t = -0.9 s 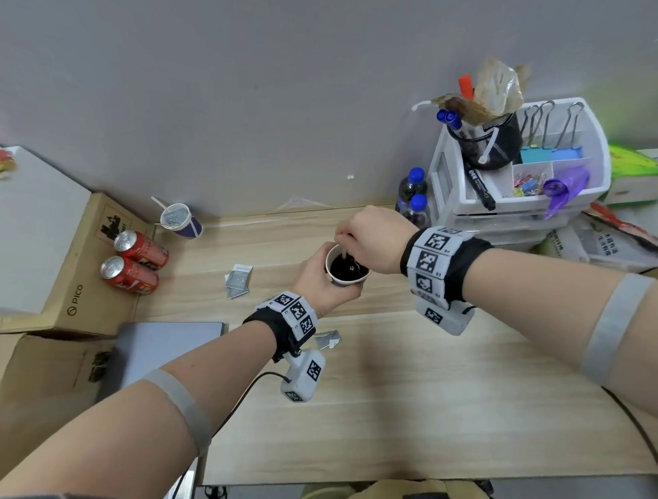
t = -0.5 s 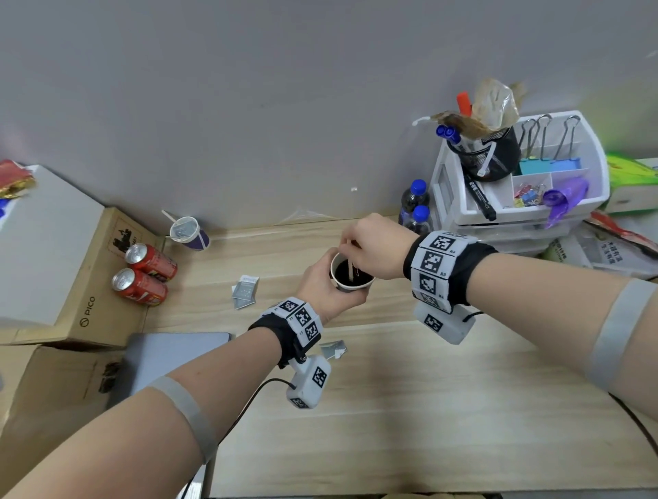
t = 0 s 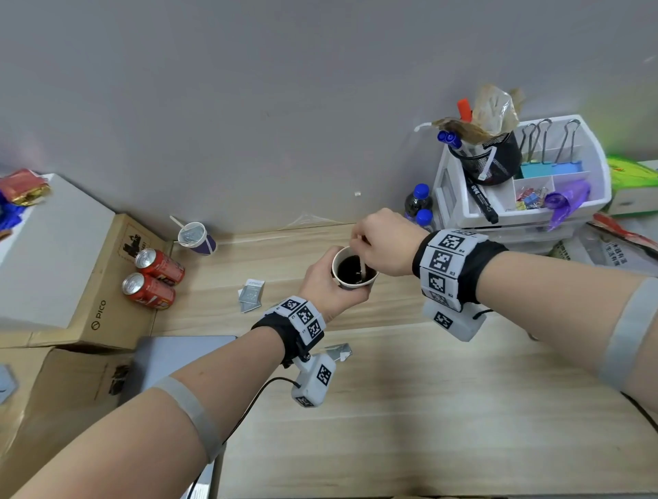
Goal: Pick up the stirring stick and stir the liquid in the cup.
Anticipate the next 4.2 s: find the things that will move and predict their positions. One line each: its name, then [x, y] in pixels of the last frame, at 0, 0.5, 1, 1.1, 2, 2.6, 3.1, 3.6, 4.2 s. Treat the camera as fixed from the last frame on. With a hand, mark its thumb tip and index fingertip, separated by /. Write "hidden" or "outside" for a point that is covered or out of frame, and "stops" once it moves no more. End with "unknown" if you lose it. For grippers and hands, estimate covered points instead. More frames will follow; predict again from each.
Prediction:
wooden stirring stick: [363, 268] [369, 259] [351, 258] [365, 258] [362, 254] [354, 256] [357, 268] [358, 256] [370, 246]
right hand: [355, 238]/[362, 255] [362, 225]/[371, 242] [347, 233]/[351, 247] [356, 224]/[366, 237] [354, 223]/[364, 237] [350, 229]/[359, 246] [352, 239]/[360, 257] [358, 229]/[367, 247] [344, 269]/[371, 219]

